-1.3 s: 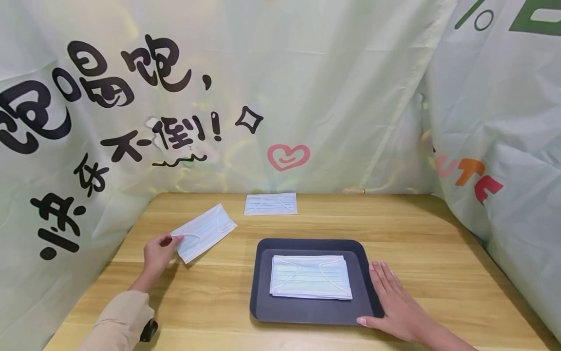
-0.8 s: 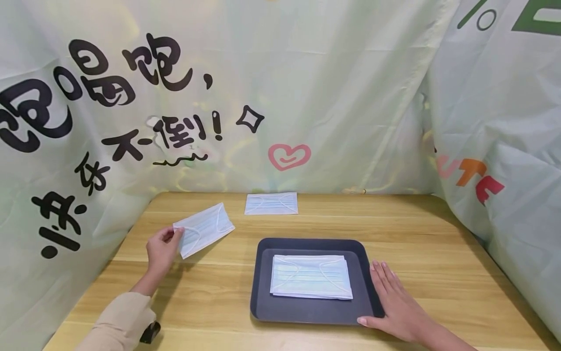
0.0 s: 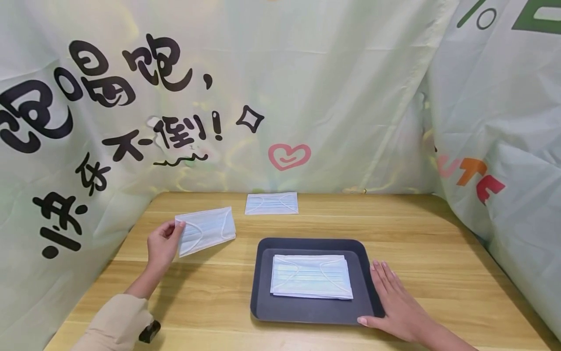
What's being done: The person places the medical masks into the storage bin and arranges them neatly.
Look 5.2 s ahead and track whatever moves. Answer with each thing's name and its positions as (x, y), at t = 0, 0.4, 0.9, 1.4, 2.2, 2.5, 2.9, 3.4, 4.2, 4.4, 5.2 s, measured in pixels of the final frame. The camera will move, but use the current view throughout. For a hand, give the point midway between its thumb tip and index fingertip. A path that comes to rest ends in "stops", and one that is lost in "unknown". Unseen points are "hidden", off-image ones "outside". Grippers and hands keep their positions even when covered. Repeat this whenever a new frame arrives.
light blue medical mask: (206, 230) (214, 234) (222, 230) (239, 232) (266, 249) (274, 253) (285, 256) (306, 262) (316, 272) (315, 273) (311, 274)
left hand: (187, 225) (192, 224) (197, 221) (214, 222) (244, 237) (252, 241) (264, 242) (284, 247) (292, 257) (291, 259) (282, 252)

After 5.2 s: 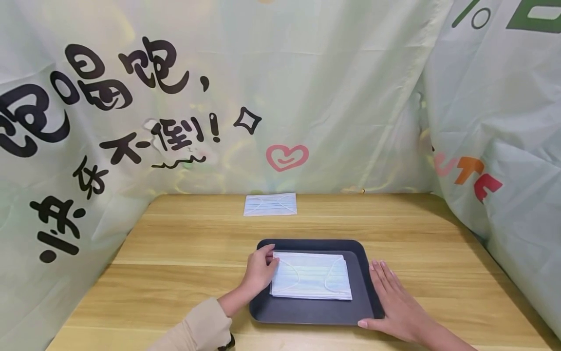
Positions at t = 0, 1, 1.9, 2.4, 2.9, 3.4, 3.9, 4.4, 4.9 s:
left hand: (281, 253) (273, 232) (260, 214) (260, 219) (262, 221) (262, 222) (260, 224) (258, 228) (254, 235)

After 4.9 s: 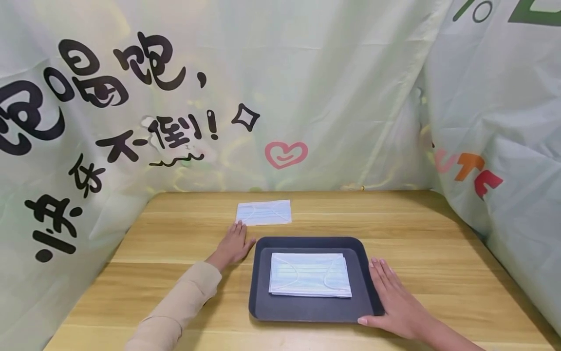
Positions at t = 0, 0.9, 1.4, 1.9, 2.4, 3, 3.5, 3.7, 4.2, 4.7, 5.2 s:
light blue medical mask: (264, 213) (251, 222) (244, 227) (237, 231) (230, 234) (227, 237) (227, 236) (227, 237) (226, 236) stops
left hand: (253, 233) (239, 245) (232, 252) unknown

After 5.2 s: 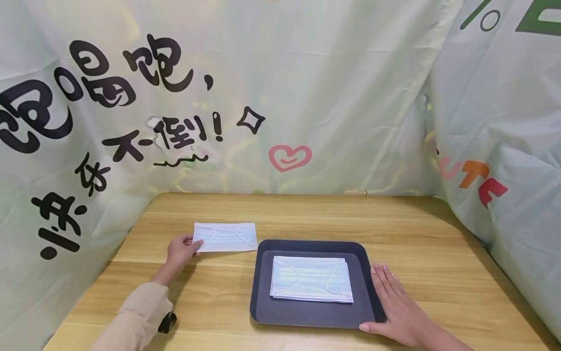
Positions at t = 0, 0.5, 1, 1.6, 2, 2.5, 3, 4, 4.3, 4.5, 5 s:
light blue medical mask: (224, 237) (218, 238) (216, 235) (224, 234) (235, 235) (258, 245) (276, 254) (317, 265) (318, 271) (316, 273) (312, 277)
left hand: (201, 243) (195, 242) (192, 237) (200, 236) (210, 238) (234, 245) (254, 250) (294, 255) (297, 261) (295, 264) (289, 273)

